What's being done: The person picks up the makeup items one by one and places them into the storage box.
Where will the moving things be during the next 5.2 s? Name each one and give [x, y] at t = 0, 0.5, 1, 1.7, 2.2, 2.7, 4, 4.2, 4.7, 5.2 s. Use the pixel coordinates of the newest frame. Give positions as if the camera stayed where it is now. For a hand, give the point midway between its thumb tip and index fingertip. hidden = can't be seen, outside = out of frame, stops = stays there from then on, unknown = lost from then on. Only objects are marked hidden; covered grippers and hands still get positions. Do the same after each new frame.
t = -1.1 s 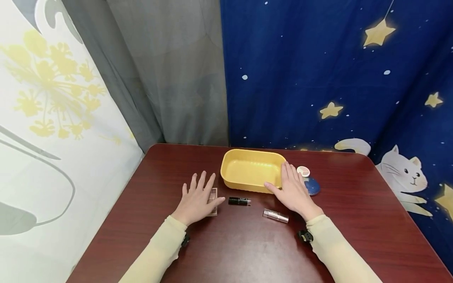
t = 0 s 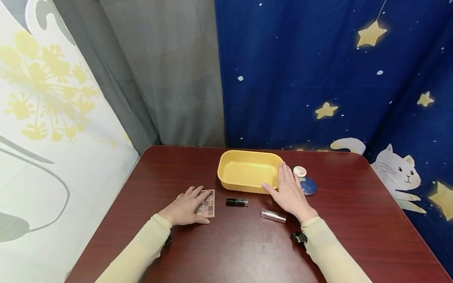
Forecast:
eyeshadow palette: [200, 204] [201, 203] [202, 198] [211, 180] [223, 170] [231, 168] [241, 169] [241, 171] [240, 174] [241, 175]
left hand: [206, 206] [208, 206] [207, 199] [215, 178] [228, 168] [235, 169] [246, 170] [245, 171] [245, 175] [245, 177]

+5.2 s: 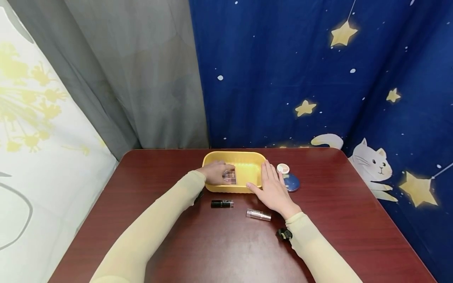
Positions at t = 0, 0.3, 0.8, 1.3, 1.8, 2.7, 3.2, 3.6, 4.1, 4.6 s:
left hand: [229, 177] [227, 177] [227, 177] [228, 177] [228, 176] [222, 180] [222, 197] [221, 203] stops

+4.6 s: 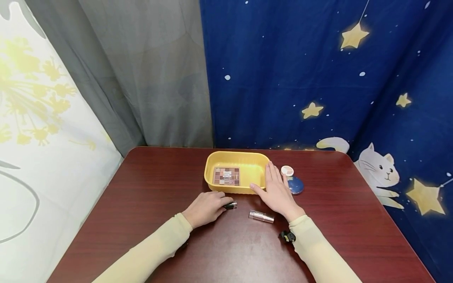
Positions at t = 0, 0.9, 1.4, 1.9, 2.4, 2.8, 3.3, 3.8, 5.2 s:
black cosmetic tube: [227, 206] [227, 203] [225, 198] [225, 188] [225, 182] [227, 179] [226, 174] [225, 171] [224, 166]
left hand: [224, 207] [225, 203] [222, 199] [223, 188] [223, 181] [226, 178] [224, 174] [223, 171] [218, 165]

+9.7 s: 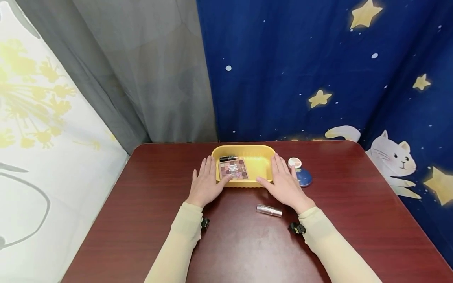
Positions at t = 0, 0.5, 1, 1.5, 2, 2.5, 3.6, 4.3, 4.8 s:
round blue compact: [303, 178] [303, 178] [303, 178] [303, 178] [298, 178] [298, 177] [291, 160] [272, 161] [264, 162]
right hand: [262, 167] [268, 163] [283, 165] [284, 175] [288, 176] [289, 177] [283, 160] [263, 163] [255, 165]

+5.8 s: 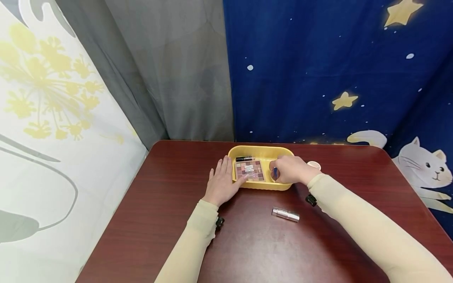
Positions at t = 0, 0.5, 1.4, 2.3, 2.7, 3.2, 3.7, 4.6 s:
right hand: [272, 176] [271, 176] [268, 179] [265, 168] [270, 171] [278, 183] [282, 196] [281, 216]

